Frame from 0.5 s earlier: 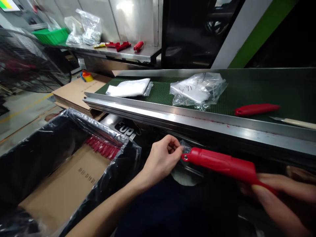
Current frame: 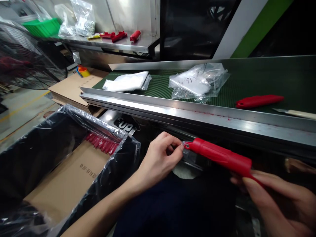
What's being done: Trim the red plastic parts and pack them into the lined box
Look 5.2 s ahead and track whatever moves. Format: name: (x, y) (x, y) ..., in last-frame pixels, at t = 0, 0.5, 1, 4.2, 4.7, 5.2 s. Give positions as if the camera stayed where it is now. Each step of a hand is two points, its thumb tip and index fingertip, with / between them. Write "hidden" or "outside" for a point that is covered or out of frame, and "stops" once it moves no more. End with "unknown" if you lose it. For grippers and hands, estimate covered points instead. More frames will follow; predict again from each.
red plastic handle part: hidden (211, 160) (204, 152) hidden hidden hidden
red plastic handle part: (259, 101) (259, 101) (259, 101) (259, 101) (259, 101) (250, 100)
left hand: (181, 147)/(183, 151) (181, 144)/(182, 147) (179, 141)/(180, 143) unknown

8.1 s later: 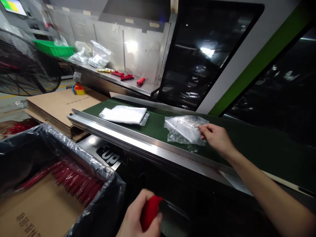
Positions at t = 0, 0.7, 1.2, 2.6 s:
red plastic handle part: (151, 211) (175, 213) (172, 215) hidden
small clear plastic sleeve: (197, 129) (199, 186) (207, 198) (181, 196)
left hand: (162, 207)/(158, 205) (194, 192)/(180, 190) (193, 197)/(179, 194) (176, 192)/(172, 192)
right hand: (197, 126)/(199, 132) (215, 176)/(214, 177) (228, 204)/(228, 198) unknown

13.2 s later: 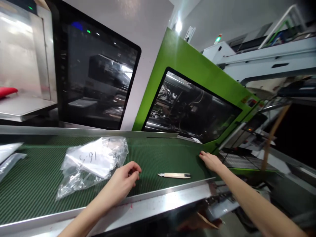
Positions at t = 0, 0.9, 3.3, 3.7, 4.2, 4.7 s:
cream-handled trimming knife: (175, 175) (175, 175) hidden outside outside outside
right hand: (200, 163)/(200, 159) (197, 157)/(199, 154) unknown

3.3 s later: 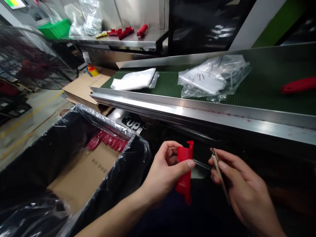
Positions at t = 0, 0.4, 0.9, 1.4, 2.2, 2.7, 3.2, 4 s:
red plastic handle part: (185, 172) (185, 168) (182, 175) (186, 195) (185, 194) (183, 172) (182, 167) (181, 186)
cream-handled trimming knife: hidden (217, 184) (225, 171) (237, 171) (235, 175) (212, 195) (223, 184) (239, 170)
left hand: (196, 163)/(182, 151) (184, 150)/(176, 149) (181, 157)/(186, 149) (192, 169)/(195, 170) (190, 169)/(193, 169) (186, 153)/(188, 153) (192, 152)/(186, 150) (214, 181)/(193, 174)

